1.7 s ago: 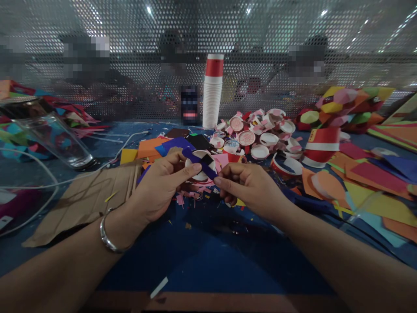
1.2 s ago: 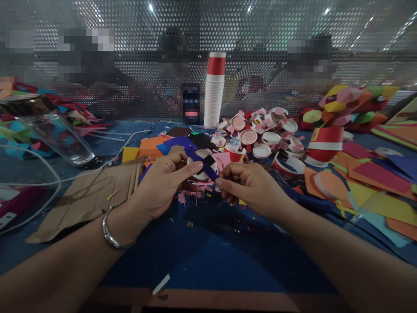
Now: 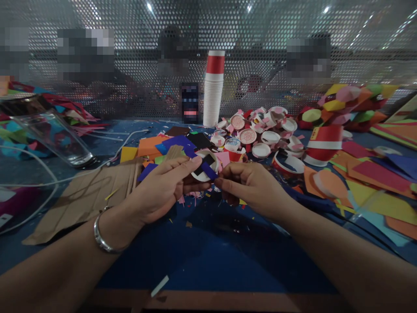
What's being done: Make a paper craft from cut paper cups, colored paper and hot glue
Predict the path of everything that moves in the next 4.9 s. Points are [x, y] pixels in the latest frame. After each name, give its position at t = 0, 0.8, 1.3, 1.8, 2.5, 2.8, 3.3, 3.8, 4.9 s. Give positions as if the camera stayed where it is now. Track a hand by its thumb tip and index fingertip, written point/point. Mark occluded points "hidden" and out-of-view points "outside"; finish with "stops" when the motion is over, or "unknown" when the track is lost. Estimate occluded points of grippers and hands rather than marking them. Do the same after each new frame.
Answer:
white cup bottom with blue and black strips: [204, 166] [200, 165] [210, 183] [202, 218] stops
blue paper rectangle: [147, 172] [147, 172] [147, 172] [161, 177] [178, 183] [168, 175] [162, 174] [143, 144] [172, 163]
left hand: [204, 157]/[211, 167] [207, 166]/[209, 166] [221, 189]/[226, 176] [188, 221]/[205, 166] [198, 211]/[207, 163] [177, 188]/[179, 166] [165, 187]/[168, 166] [138, 144]/[137, 142] unknown
right hand: [207, 186]/[221, 190] [210, 180]/[222, 186] [217, 177]/[227, 186] [212, 201]/[220, 208] [221, 179]/[228, 188] [233, 164]/[238, 171] [235, 163]/[240, 169] [235, 164]/[240, 169] [231, 169]/[236, 174]

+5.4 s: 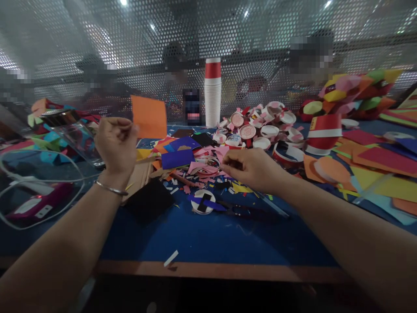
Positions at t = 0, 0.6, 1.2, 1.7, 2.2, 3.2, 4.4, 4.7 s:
white cup bottom with blue and black strips: [203, 202] hidden hidden [195, 166] [212, 181] [210, 181] [204, 175] [203, 173]
orange paper square: [149, 117] [207, 199] [208, 202] [192, 166] [203, 186] [206, 190] [200, 185] [202, 184]
left hand: [139, 124]/[132, 118] [185, 200]/[189, 204] [204, 218]/[202, 209] [198, 161]/[196, 159] [199, 167]/[215, 168] [198, 177]/[204, 168] [201, 173]/[202, 170] [203, 174]/[205, 168]
right hand: [222, 165]/[227, 170] [217, 160]/[228, 166] [222, 165]/[228, 171] [221, 160]/[227, 166] [207, 179]/[211, 167] [202, 195]/[207, 175] [203, 183]/[202, 168] [203, 183]/[202, 165]

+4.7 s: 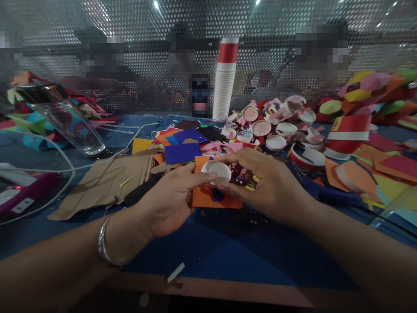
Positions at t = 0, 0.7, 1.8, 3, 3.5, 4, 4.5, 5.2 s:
white cup bottom with blue and black strips: [218, 173] [211, 171] [221, 187] [215, 179] [220, 188] stops
orange paper square: [217, 186] [210, 179] [216, 175] [214, 184] [216, 192] stops
left hand: [218, 173]/[220, 167] [222, 175]/[217, 165] [224, 193]/[219, 189] [224, 185]/[223, 181] [227, 195]/[229, 188] [223, 193]/[222, 186] [227, 193]/[224, 183] [227, 194]/[226, 188]
right hand: [217, 184]/[215, 163] [223, 176]/[221, 157] [233, 168]/[239, 175] [219, 180]/[222, 166] [226, 168]/[226, 167] [226, 172]/[226, 167] [227, 169]/[229, 166] [226, 176]/[232, 168]

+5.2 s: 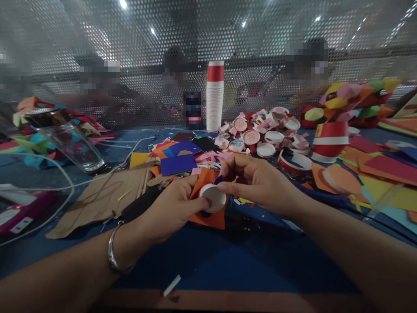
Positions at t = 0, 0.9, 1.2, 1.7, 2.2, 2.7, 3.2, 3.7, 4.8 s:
white cup bottom with blue and black strips: [212, 197] [221, 194] [221, 193] [218, 191] [220, 190] [216, 187] [218, 192] [219, 194] [214, 189]
orange paper square: [208, 200] [209, 207] [212, 207] [210, 201] [215, 204] [213, 207] [211, 209] [211, 211] [208, 198]
left hand: [219, 203]/[218, 197] [212, 181]/[215, 191] [226, 190]/[224, 186] [228, 196]/[221, 188] [225, 191]/[228, 183] [220, 187]/[221, 181] [224, 195]/[222, 188] [226, 195]/[223, 193] [220, 189]/[221, 186]
right hand: [217, 186]/[223, 178] [224, 183]/[228, 174] [223, 182]/[229, 175] [219, 179]/[226, 170] [219, 177]/[225, 173] [217, 176]/[222, 173] [216, 176]/[224, 178] [222, 180]/[229, 182] [217, 189]/[220, 175]

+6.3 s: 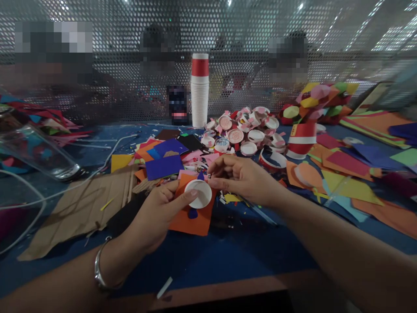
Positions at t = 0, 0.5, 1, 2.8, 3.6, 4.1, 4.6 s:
orange paper square: [193, 205] [192, 206] [192, 204] [200, 210] stops
blue hot glue gun: [291, 190] [285, 190] [285, 186] hidden [280, 207] [281, 211] [279, 215]
right hand: [206, 182]/[209, 175] [286, 191]/[274, 180] [287, 189]/[281, 182] unknown

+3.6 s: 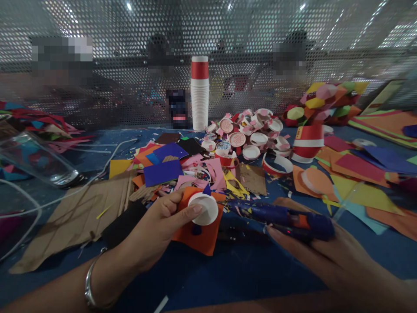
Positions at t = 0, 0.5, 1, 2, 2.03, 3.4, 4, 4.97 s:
orange paper square: [199, 222] [199, 222] [198, 221] [196, 220] [196, 220] [192, 218] [193, 218] [195, 232]
blue hot glue gun: [287, 218] [287, 222] [285, 227] [281, 235] [281, 235] [269, 246] [272, 244] [300, 234]
left hand: [206, 202]/[210, 200] [206, 202]/[209, 200] [206, 201]/[206, 198] [203, 198]/[204, 196] [203, 198]/[204, 196] [201, 198]/[203, 195] [201, 198]/[203, 195] [209, 211]/[211, 214]
right hand: [294, 247]/[267, 235] [292, 249]/[265, 237] [291, 249]/[264, 240] [276, 249]/[267, 228] [276, 249]/[266, 228] [271, 249]/[258, 239] [272, 249]/[261, 233] [283, 242]/[277, 233]

